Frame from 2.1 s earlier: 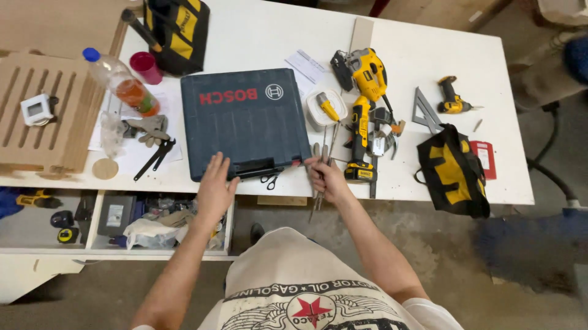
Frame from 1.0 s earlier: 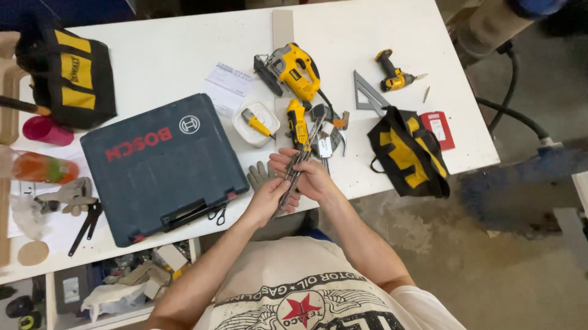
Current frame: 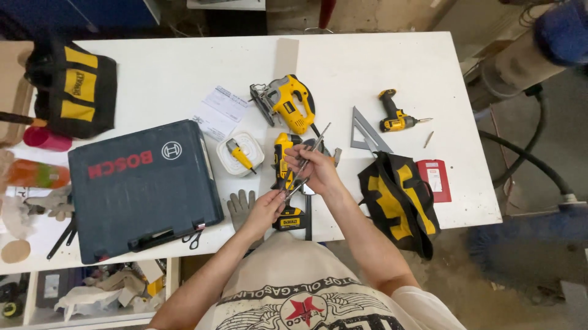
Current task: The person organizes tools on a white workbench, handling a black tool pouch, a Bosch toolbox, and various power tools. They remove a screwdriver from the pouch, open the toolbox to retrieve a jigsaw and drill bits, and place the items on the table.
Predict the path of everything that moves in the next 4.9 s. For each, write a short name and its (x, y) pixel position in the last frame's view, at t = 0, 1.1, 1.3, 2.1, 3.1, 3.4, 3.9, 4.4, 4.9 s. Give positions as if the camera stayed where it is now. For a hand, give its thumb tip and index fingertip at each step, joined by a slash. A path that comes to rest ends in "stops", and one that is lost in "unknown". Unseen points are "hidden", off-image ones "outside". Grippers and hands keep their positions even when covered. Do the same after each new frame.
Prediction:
bunch of long metal drill bits: (301, 171) (231, 153) (232, 149) (206, 170) (384, 237) (472, 263) (539, 205) (575, 148) outside
short dark metal bit: hidden hidden hidden (310, 180) (506, 304) (579, 329) outside outside outside
left hand: (283, 195)/(289, 198) (230, 147)/(239, 149) (228, 139)/(236, 141) (203, 165)/(211, 169) (381, 234)/(388, 242) (471, 258)/(477, 268) (537, 203)/(544, 210) (575, 146)/(580, 153) outside
right hand: (300, 150)/(296, 147) (245, 198)/(242, 195) (251, 219)/(251, 212) (311, 188)/(305, 174) (510, 315)/(512, 286) outside/(581, 320) outside outside/(585, 161) outside

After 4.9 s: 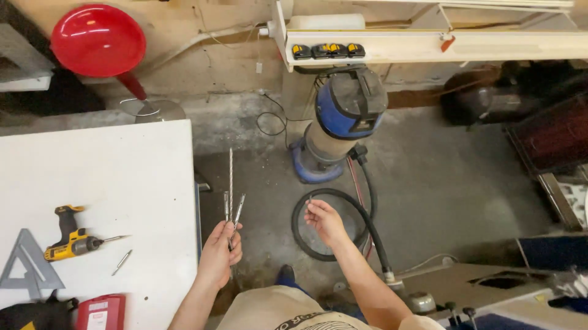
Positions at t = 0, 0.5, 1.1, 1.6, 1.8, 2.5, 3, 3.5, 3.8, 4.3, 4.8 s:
bunch of long metal drill bits: (231, 209) (230, 125) (241, 35) (218, 16) (183, 26) (161, 300) outside outside outside outside outside
left hand: (231, 223)/(241, 229) (229, 131)/(238, 135) (240, 42)/(248, 47) (220, 21)/(226, 21) (192, 34)/(199, 32) (178, 294)/(177, 283) outside outside outside outside outside
right hand: (309, 205)/(307, 203) (290, 122)/(290, 123) (323, 29)/(323, 30) (302, 29)/(303, 26) (248, 15)/(247, 15) (184, 258)/(186, 259) outside outside outside outside outside

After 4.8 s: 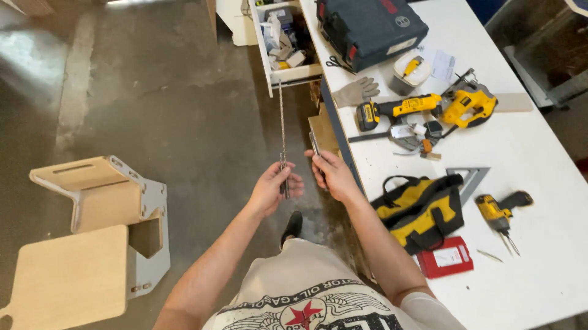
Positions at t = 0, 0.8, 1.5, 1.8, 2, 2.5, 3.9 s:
bunch of long metal drill bits: (284, 160) (305, 65) (330, 56) (343, 83) (352, 77) (381, 60) (459, 19)
yellow and black DeWalt right-angle drill: (398, 109) (398, 109) (398, 109) (398, 109) (398, 109) (397, 109) (390, 65)
left hand: (289, 168)/(293, 166) (304, 76)/(312, 78) (318, 69)/(327, 68) (333, 99)/(340, 99) (347, 89)/(348, 92) (378, 69)/(371, 71) (415, 40)/(411, 50)
right hand: (314, 155)/(307, 154) (316, 56)/(310, 56) (341, 90)/(341, 88) (334, 83)/(344, 81) (342, 84)/(348, 85) (390, 82)/(395, 102) (389, 43)/(385, 67)

